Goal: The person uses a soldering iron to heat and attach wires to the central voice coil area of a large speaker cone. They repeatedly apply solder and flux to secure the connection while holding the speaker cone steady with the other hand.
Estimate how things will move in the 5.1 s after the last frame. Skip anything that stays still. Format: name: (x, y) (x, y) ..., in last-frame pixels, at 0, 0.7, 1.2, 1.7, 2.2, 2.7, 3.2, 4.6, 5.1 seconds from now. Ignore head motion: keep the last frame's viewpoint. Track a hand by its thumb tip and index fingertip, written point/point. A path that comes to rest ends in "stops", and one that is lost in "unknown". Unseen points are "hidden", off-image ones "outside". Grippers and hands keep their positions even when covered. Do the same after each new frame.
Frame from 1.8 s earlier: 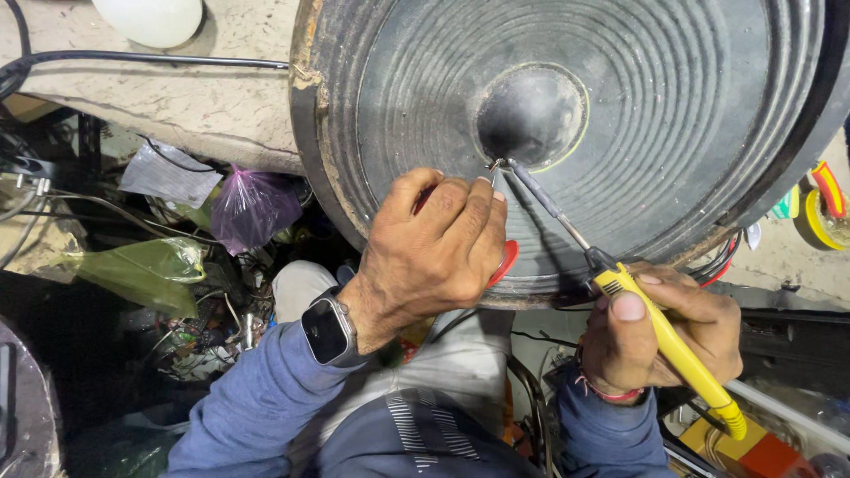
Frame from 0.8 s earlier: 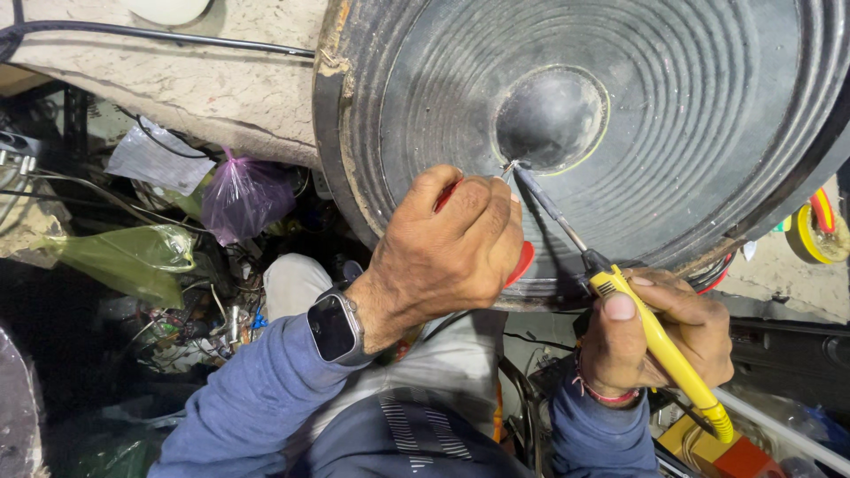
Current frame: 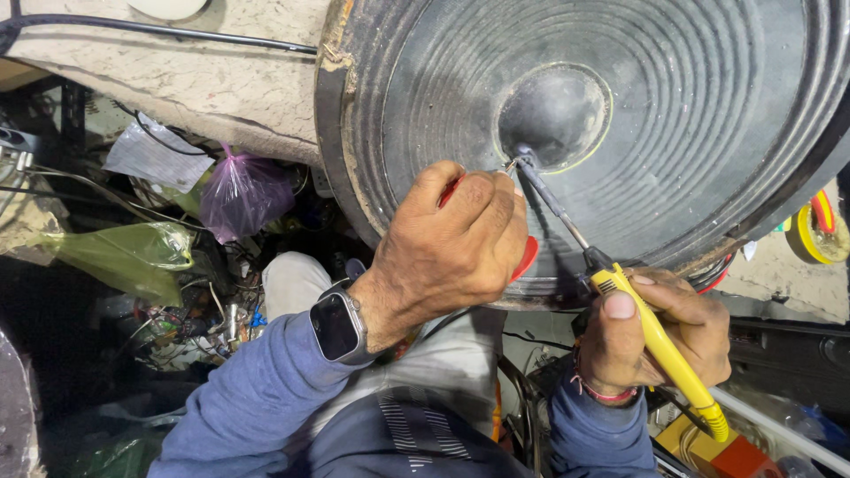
yellow soldering iron: (619, 291) (620, 286) (637, 282) (643, 277) (691, 206) (714, 187) (711, 187) (717, 192) (716, 193)
red spool of solder wire: (518, 255) (516, 252) (520, 253) (478, 297) (517, 309) (527, 315) (527, 321) (528, 332) (532, 332)
large grey speaker cone: (555, 117) (555, 117) (555, 117) (559, 117) (561, 92) (576, 88) stops
left hand: (513, 219)/(508, 198) (514, 211)/(510, 194) (514, 221)/(513, 188) (501, 242)/(506, 216) (521, 249)/(530, 227) (538, 241)/(542, 238) (540, 243)/(538, 251) (540, 255)/(539, 263) (542, 262)/(540, 265)
right hand: (630, 293)/(650, 287) (634, 290)/(649, 283) (662, 283)/(658, 286) (665, 280)/(666, 283) (721, 200)/(707, 216) (745, 172)/(729, 190) (743, 172)/(727, 191) (751, 182)/(731, 191) (749, 186)/(729, 198)

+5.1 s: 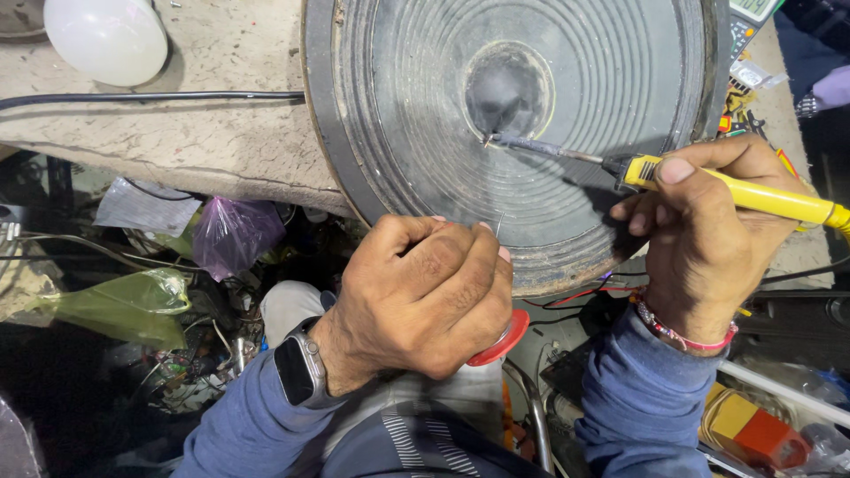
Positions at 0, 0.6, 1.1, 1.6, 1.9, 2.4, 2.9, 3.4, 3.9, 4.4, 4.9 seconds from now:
yellow soldering iron: (660, 174) (660, 175) (661, 178) (660, 187) (663, 185) (662, 184) (663, 188) (710, 192) (691, 256) outside (835, 247)
red spool of solder wire: (498, 336) (498, 341) (499, 345) (497, 347) (502, 348) (502, 348) (504, 350) (503, 349) (464, 343) (443, 331) (406, 326)
large grey speaker cone: (509, 92) (509, 92) (509, 92) (509, 92) (509, 92) (509, 92) (509, 92) (509, 92) (533, 102) (541, 104) (511, 113)
left hand: (499, 266)/(496, 270) (501, 274)/(496, 273) (504, 278)/(502, 277) (503, 286)/(501, 280) (508, 290)/(506, 279) (508, 293)/(505, 278) (512, 298)/(512, 282) (502, 290)/(511, 277) (465, 283)/(472, 266) (454, 280)/(463, 249) (420, 285)/(423, 253)
right hand: (688, 163)/(673, 176) (688, 164)/(675, 175) (692, 166)/(676, 183) (694, 174)/(681, 186) (693, 174)/(680, 189) (689, 173)/(680, 186) (694, 173)/(681, 190) (745, 193)/(729, 194) (743, 267)/(728, 251) (808, 370)/outside (763, 211)/outside

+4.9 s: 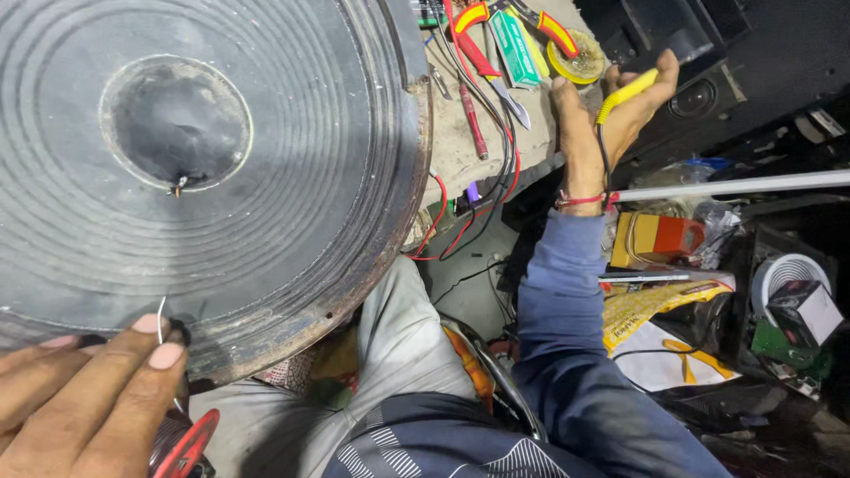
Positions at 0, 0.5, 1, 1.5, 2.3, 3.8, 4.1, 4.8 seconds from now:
yellow soldering iron: (635, 88) (560, 106) (344, 158) (321, 186) (335, 214) (623, 153) (628, 134) (365, 257)
red spool of solder wire: (179, 445) (184, 433) (185, 422) (186, 417) (171, 399) (208, 423) (207, 420) (147, 406)
round yellow tin of flux: (576, 57) (434, 129) (210, 243) (199, 255) (210, 266) (599, 93) (588, 89) (555, 107)
large grey speaker cone: (175, 123) (84, 136) (80, 133) (82, 141) (67, 138) (102, 141) (101, 139) (80, 165)
left hand: (181, 382)/(166, 344) (173, 360)/(149, 335) (179, 362)/(140, 339) (174, 358)/(143, 335) (154, 361)/(121, 335) (200, 355)/(168, 346) (200, 354)/(168, 341) (161, 370)/(91, 352)
right hand: (564, 79)/(675, 54) (564, 124)/(573, 90) (249, 289)/(302, 190) (242, 287)/(274, 231) (251, 298)/(300, 270) (578, 110)/(601, 86) (582, 103)/(644, 92) (313, 268)/(348, 284)

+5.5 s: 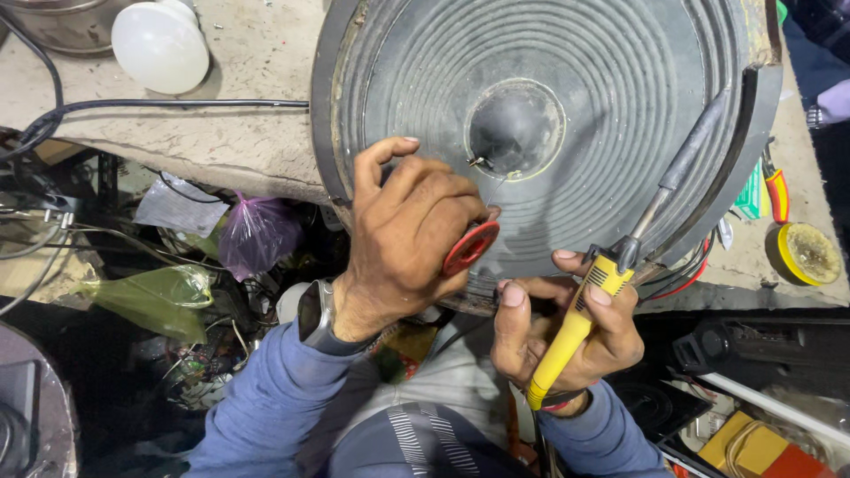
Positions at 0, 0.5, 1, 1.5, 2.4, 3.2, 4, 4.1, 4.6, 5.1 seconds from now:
yellow soldering iron: (604, 279) (611, 285) (622, 283) (667, 266) (594, 268) (600, 264) (614, 255) (616, 247) (610, 251) (607, 253)
red spool of solder wire: (466, 246) (481, 242) (481, 255) (481, 251) (480, 255) (483, 250) (488, 246) (491, 243) (494, 242) (497, 238)
left hand: (492, 222)/(475, 211) (481, 211)/(472, 214) (476, 223)/(469, 222) (474, 226)/(466, 225) (469, 223)/(463, 224) (474, 219)/(468, 224) (467, 220)/(465, 223) (473, 218)/(463, 224) (483, 211)/(481, 206) (485, 205)/(483, 203)
right hand: (523, 283)/(600, 293) (522, 291)/(606, 298) (599, 318)/(657, 283) (679, 289)/(706, 258) (596, 264)/(622, 263) (601, 264)/(631, 263) (620, 257)/(645, 246) (618, 251)/(643, 244) (612, 242)/(639, 245) (608, 242)/(634, 248)

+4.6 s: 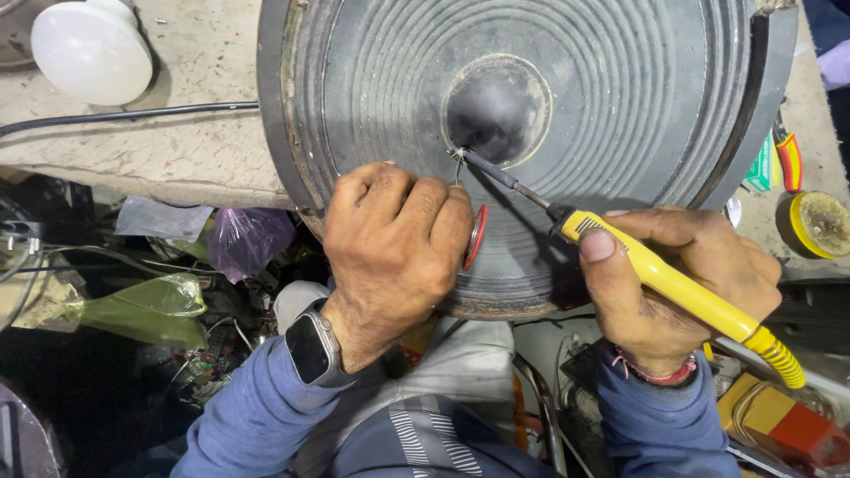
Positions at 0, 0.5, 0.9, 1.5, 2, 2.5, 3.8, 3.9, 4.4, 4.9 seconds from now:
yellow soldering iron: (598, 236) (594, 238) (604, 235) (637, 191) (629, 186) (632, 183) (638, 190) stops
red spool of solder wire: (473, 236) (477, 232) (420, 244) (410, 203) (422, 213) (425, 214) (422, 227) stops
large grey speaker cone: (497, 110) (498, 111) (503, 111) (484, 108) (465, 113) (459, 111) stops
left hand: (459, 204)/(456, 199) (461, 197)/(458, 196) (450, 195)/(428, 183) (440, 161)/(412, 158) (450, 179)/(421, 173) (449, 177)/(420, 174) (455, 188)/(416, 177) (454, 191)/(418, 178) (456, 182)/(418, 176) (457, 184)/(418, 179)
right hand: (598, 228)/(627, 227) (594, 228)/(622, 230) (606, 238)/(633, 233) (649, 173)/(660, 197) (639, 166)/(654, 180) (647, 165)/(658, 177) (655, 176)/(665, 187) (657, 178)/(668, 189) (655, 187)/(673, 196) (650, 184)/(667, 191)

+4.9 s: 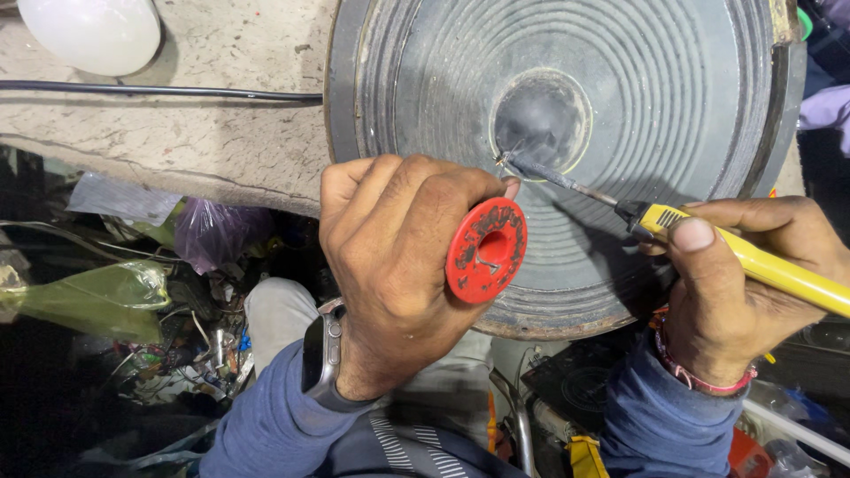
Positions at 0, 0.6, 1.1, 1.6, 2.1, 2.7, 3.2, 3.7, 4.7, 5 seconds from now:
yellow soldering iron: (676, 226) (674, 224) (685, 220) (704, 239) (719, 257) (720, 251) (817, 205) (834, 225) outside outside
red spool of solder wire: (485, 250) (481, 248) (485, 252) (467, 301) (466, 346) (485, 322) (492, 340) (483, 329) hidden hidden
large grey speaker cone: (541, 122) (538, 123) (541, 123) (537, 120) (528, 126) (521, 127) (507, 116) (517, 115) (534, 105) (531, 111)
left hand: (524, 202)/(491, 195) (518, 203)/(488, 195) (522, 201)/(491, 198) (518, 221)/(482, 222) (514, 279)/(480, 280) (499, 262)/(476, 270) (492, 296)/(492, 274) (522, 338)/(488, 273) outside (301, 6)/outside
right hand: (695, 220)/(704, 228) (696, 217)/(701, 224) (712, 213)/(717, 230) (744, 234)/(741, 239) (739, 244)/(758, 252) (753, 258)/(738, 233) (843, 265)/(810, 199) (798, 149)/(826, 123) (765, 153)/outside (760, 162)/outside

